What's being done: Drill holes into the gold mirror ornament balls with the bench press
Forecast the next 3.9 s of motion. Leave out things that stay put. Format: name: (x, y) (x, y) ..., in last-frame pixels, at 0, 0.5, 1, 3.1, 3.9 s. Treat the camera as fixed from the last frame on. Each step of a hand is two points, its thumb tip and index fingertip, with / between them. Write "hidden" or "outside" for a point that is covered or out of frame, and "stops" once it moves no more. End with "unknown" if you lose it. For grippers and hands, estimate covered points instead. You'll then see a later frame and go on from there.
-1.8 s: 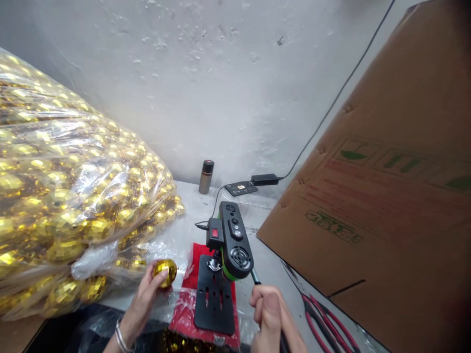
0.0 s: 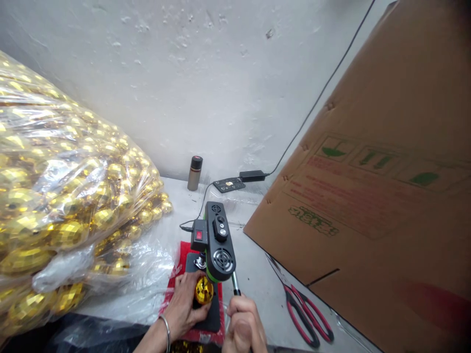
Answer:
drill press lever with black grip: (241, 314) (240, 313) (240, 314) hidden (252, 310)
left hand: (202, 304)/(206, 279) (203, 304)/(207, 278) (203, 303)/(207, 277) (146, 252)/(146, 244) (179, 275)/(180, 267)

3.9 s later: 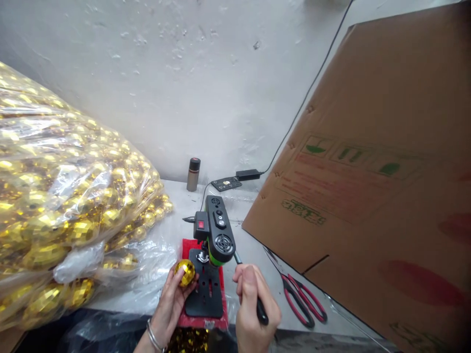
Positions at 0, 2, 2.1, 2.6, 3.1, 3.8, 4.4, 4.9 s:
gold mirror ornament ball: (185, 273) (206, 282) (206, 282) (206, 282) (206, 282) (206, 282) (207, 282) hidden
drill press lever with black grip: (249, 286) (242, 293) (242, 293) (242, 294) (241, 294) (240, 294) (234, 295) (247, 291)
left hand: (184, 267)/(184, 262) (208, 288)/(205, 272) (208, 288)/(205, 272) (208, 288)/(205, 273) (208, 288)/(204, 274) (208, 287)/(205, 274) (208, 289)/(205, 273) (197, 329)/(200, 314)
right hand: (246, 271)/(234, 293) (245, 295)/(227, 310) (246, 296)/(227, 309) (246, 296)/(226, 309) (245, 298)/(226, 310) (244, 297)/(226, 310) (235, 302)/(221, 310) (245, 277)/(231, 296)

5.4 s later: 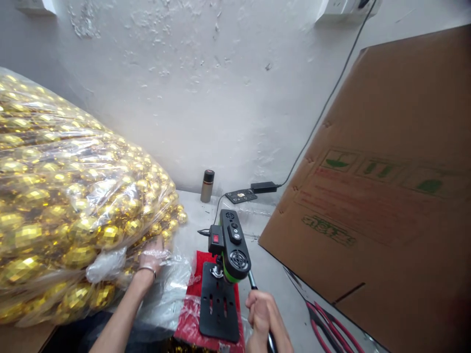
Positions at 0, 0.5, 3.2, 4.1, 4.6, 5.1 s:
gold mirror ornament ball: hidden (184, 292) (221, 300) hidden hidden hidden
left hand: (169, 242)/(166, 246) (186, 289)/(184, 278) (223, 312)/(222, 289) unknown

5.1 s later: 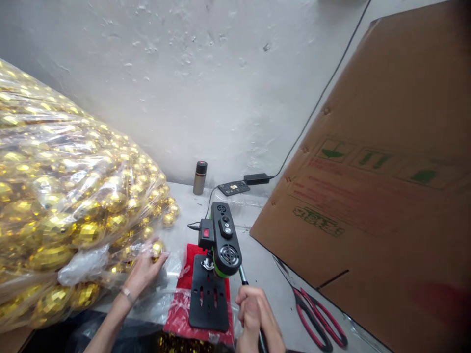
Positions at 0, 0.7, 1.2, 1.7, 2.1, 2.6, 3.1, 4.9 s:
gold mirror ornament ball: (156, 250) (200, 285) (207, 287) (212, 289) (211, 291) (212, 291) (212, 291) hidden
left hand: (166, 256)/(160, 247) (204, 286)/(196, 271) (212, 297)/(206, 273) (218, 298)/(214, 278) (215, 301)/(213, 282) stops
right hand: (253, 295)/(238, 318) (250, 297)/(240, 317) (252, 298)/(238, 315) (253, 296)/(237, 316) (252, 306)/(234, 329) (251, 310)/(234, 331) (251, 311)/(234, 330) unknown

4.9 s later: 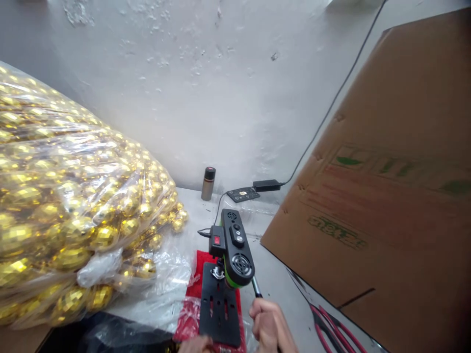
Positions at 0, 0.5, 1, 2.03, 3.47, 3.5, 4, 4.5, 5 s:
gold mirror ornament ball: hidden hidden (180, 286) (203, 292) (222, 300) stops
drill press lever with black grip: hidden hidden (269, 320) (274, 317) (266, 323) (266, 323) (263, 323) stops

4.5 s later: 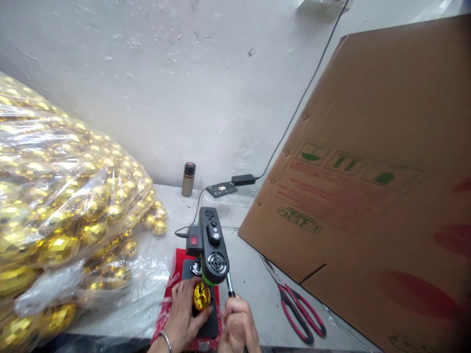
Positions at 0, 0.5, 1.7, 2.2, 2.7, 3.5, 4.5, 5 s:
gold mirror ornament ball: hidden hidden hidden hidden (125, 274) (175, 298) (201, 296) (200, 298)
drill press lever with black grip: (235, 315) (235, 316) (241, 321) (239, 317) (237, 316) (240, 318) (244, 317) (237, 316)
left hand: (208, 304)/(202, 283) (208, 305)/(203, 283) (205, 303)/(201, 281) (160, 318)/(167, 299) (128, 279)/(126, 272) (173, 293)/(174, 278) (204, 308)/(203, 285) (202, 309)/(202, 288)
right hand: (237, 316)/(220, 337) (238, 318)/(222, 337) (237, 311)/(222, 323) (234, 304)/(222, 326) (237, 305)/(223, 323) (238, 303)/(226, 326) (240, 305)/(226, 324) (240, 318)/(223, 339)

